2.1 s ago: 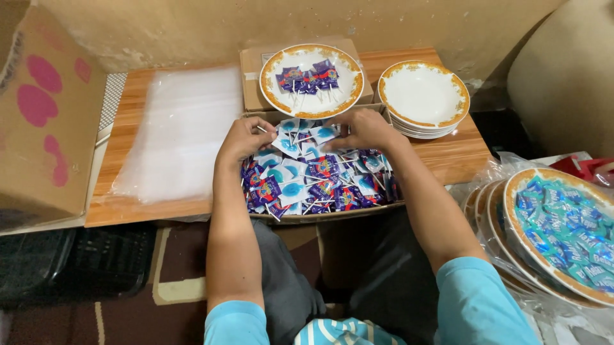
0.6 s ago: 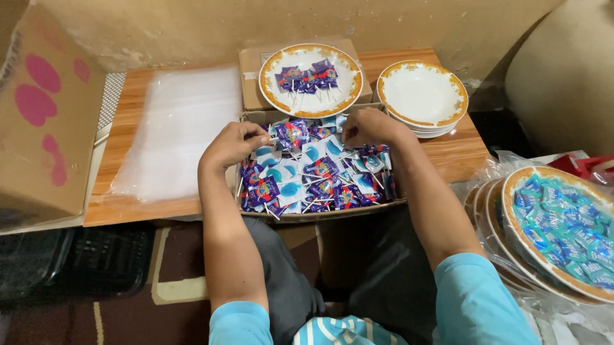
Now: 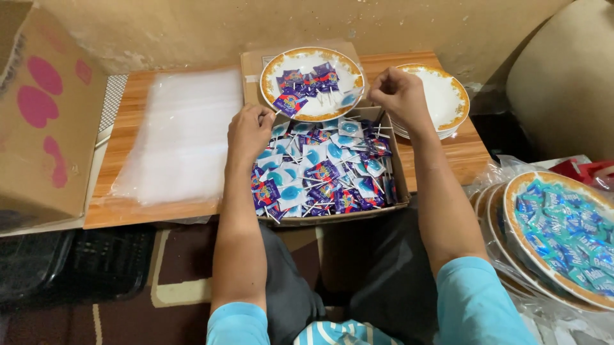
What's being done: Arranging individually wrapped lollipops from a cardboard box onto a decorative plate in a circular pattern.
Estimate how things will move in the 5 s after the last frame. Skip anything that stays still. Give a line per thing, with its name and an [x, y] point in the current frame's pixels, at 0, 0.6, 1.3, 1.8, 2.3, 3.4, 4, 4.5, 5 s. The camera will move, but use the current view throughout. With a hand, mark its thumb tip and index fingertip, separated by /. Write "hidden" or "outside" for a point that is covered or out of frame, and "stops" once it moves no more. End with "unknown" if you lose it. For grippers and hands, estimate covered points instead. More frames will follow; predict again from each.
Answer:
purple wrapped lollipop: [290, 103] [303, 98] [292, 82] [289, 80] [289, 86] [289, 86] [289, 86] hidden hidden
purple wrapped lollipop: [349, 99] [346, 88] [332, 79] [327, 77] [326, 79] [326, 79] [326, 79] hidden hidden
purple wrapped lollipop: hidden hidden hidden hidden hidden [294, 146] [312, 96] [282, 82] [284, 87]
purple wrapped lollipop: hidden hidden hidden hidden [331, 128] [335, 126] [341, 86] [336, 78] [334, 80]
left hand: [272, 116]/[273, 118] [286, 111]/[286, 112] [298, 100]/[298, 98] [290, 97]/[292, 86] [287, 140]/[289, 138] [277, 154]/[278, 155] [297, 111]/[296, 113] [288, 93]/[292, 91] [261, 112]/[261, 113]
right hand: [367, 98]/[370, 91] [373, 98]/[371, 94] [349, 89]/[346, 88] [343, 92]/[339, 89] [345, 134]/[341, 132] [367, 137]/[369, 133] [353, 94]/[357, 93] [351, 82]/[350, 88] [371, 87]/[369, 104]

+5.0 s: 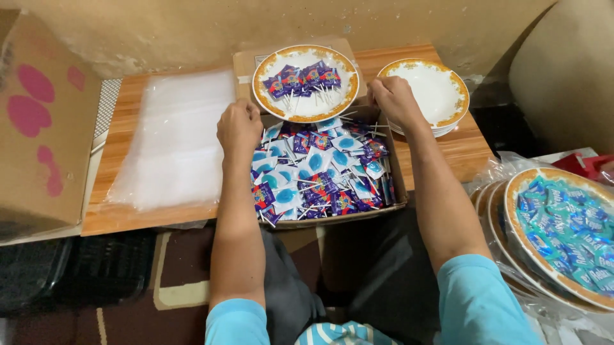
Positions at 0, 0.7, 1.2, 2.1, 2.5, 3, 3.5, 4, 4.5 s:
purple wrapped lollipop: hidden hidden [251, 121] [298, 90] [313, 90] [305, 82] [301, 86] stops
purple wrapped lollipop: hidden hidden [365, 102] [331, 83] [334, 71] [328, 77] stops
left hand: [255, 114]/[255, 115] [271, 154]/[262, 145] [247, 143]/[246, 145] [285, 114]/[286, 112] [305, 112]/[302, 109] [299, 97]/[294, 95] [259, 123]/[262, 124] [274, 144]/[284, 143] [284, 163]/[285, 162]
right hand: [367, 85]/[366, 102] [345, 125]/[348, 121] [380, 95]/[381, 87] [340, 97]/[342, 94] [344, 81]/[347, 82] [331, 87]/[333, 87] [372, 108]/[369, 105] [349, 120]/[349, 116] [343, 125]/[345, 120]

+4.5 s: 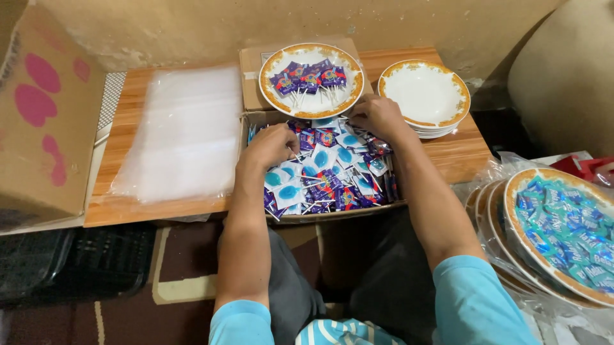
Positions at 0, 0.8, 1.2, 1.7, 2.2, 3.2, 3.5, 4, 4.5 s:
purple wrapped lollipop: [304, 142] [284, 88] [284, 81] [295, 79] [295, 80] [295, 80] [295, 80] [295, 80] hidden
purple wrapped lollipop: hidden [324, 92] [333, 73] stops
purple wrapped lollipop: hidden hidden hidden hidden hidden hidden hidden [284, 133] [277, 94]
purple wrapped lollipop: hidden hidden hidden hidden hidden [346, 127] [352, 118] [349, 103] [335, 88]
left hand: [292, 156]/[293, 156] [268, 104]/[269, 104] [289, 101]/[288, 99] [296, 93]/[294, 91] [268, 116]/[270, 119] [275, 155]/[280, 149] [286, 162]/[288, 157] [268, 136]/[272, 131] [254, 110]/[258, 110]
right hand: [350, 122]/[352, 117] [345, 108]/[345, 103] [347, 86]/[348, 85] [335, 90]/[335, 86] [366, 120]/[366, 119] [367, 131]/[365, 127] [358, 135]/[364, 133] [364, 118]/[362, 115] [355, 99]/[357, 95]

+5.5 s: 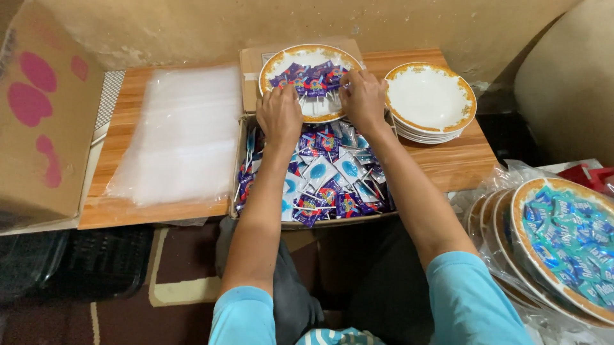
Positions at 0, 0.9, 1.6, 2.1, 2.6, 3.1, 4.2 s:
purple wrapped lollipop: [332, 81] [318, 87] [313, 89] [313, 89] [313, 89] hidden hidden
purple wrapped lollipop: hidden hidden hidden [289, 147] [270, 154] [288, 95] [281, 83]
purple wrapped lollipop: hidden hidden hidden [330, 142] [333, 139] [335, 92] [325, 80]
left hand: [294, 103]/[294, 99] [309, 105]/[308, 97] [292, 161]/[292, 160] [289, 138]/[285, 133] [251, 154]/[252, 154] [269, 101]/[268, 105] [289, 97]/[288, 93]
right hand: [343, 90]/[344, 86] [327, 99]/[320, 89] [345, 151]/[347, 146] [349, 154]/[349, 147] [350, 151]/[353, 145] [350, 108]/[352, 103] [337, 90]/[337, 88]

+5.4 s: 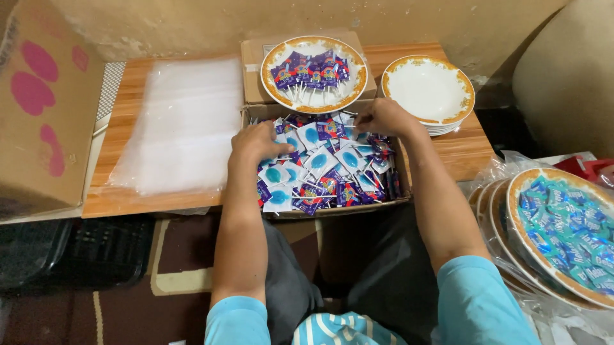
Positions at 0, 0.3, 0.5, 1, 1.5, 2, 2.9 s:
purple wrapped lollipop: hidden hidden [277, 121] [263, 110] [246, 97] [309, 83] [306, 76]
purple wrapped lollipop: [329, 129] [334, 125] [337, 127] [337, 129] [336, 125] [341, 73] [342, 67]
left hand: [289, 150]/[275, 142] [291, 146]/[286, 136] [275, 129]/[273, 118] [281, 149]/[270, 140] [250, 115]/[249, 115] [300, 100]/[301, 96] [260, 95]/[261, 97]
right hand: [355, 131]/[356, 127] [359, 128]/[358, 124] [361, 130]/[361, 125] [359, 135]/[359, 129] [357, 131]/[355, 125] [364, 91]/[364, 87] [366, 92]/[363, 95]

